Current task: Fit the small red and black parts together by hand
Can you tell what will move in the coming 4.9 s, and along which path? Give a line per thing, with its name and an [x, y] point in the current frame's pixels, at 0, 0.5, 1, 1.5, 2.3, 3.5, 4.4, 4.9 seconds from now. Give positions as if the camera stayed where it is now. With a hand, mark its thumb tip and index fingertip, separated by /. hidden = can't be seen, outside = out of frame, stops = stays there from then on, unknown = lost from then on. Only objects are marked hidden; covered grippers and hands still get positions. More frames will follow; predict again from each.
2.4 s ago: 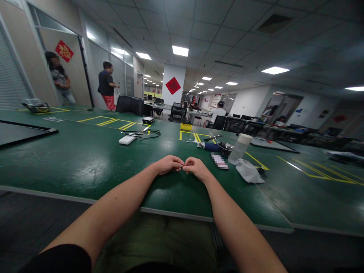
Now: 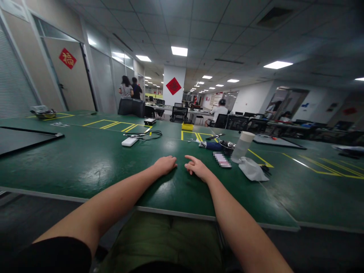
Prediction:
left hand: [177, 166]/[174, 164] [88, 158]/[85, 161] [87, 157]/[84, 161] [151, 159]/[149, 162] [188, 172]/[187, 171] [183, 168]/[186, 164] stops
right hand: [186, 166]/[185, 157] [186, 167]/[184, 160] [186, 166]/[183, 161] [186, 166]/[184, 162] [192, 174]/[189, 171] [187, 168]/[186, 166] stops

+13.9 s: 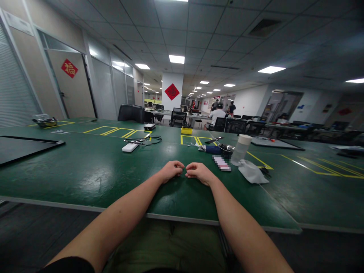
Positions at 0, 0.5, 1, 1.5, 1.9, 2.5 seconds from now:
small black part: [182, 169] [180, 166] [179, 165] [179, 166] [179, 164] [178, 163]

